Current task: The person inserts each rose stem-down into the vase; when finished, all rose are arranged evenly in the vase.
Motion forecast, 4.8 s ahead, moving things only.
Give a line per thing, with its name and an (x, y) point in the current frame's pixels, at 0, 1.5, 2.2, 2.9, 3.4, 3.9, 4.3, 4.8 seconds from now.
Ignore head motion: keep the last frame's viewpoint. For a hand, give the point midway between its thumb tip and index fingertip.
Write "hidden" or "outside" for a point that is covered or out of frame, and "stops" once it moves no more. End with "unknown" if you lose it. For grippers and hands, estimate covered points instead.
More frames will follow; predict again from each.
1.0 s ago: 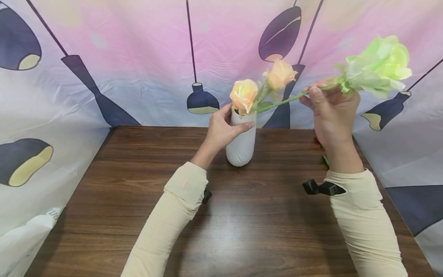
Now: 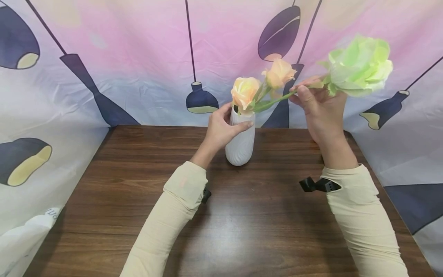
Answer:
light green rose: (359, 66) (307, 78) (273, 93) (257, 93) (259, 98) (262, 101) stops
right hand: (295, 82) (259, 96) (254, 95) (248, 98) (251, 101) (260, 108) (284, 123) (317, 136)

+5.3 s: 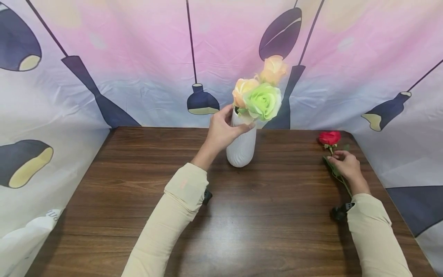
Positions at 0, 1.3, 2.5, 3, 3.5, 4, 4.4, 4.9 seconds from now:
red rose: (330, 138) (325, 144) (309, 116) (309, 106) (319, 100) (327, 95) (333, 91) (349, 88)
right hand: (328, 154) (327, 162) (303, 135) (301, 127) (305, 123) (308, 117) (311, 115) (317, 110)

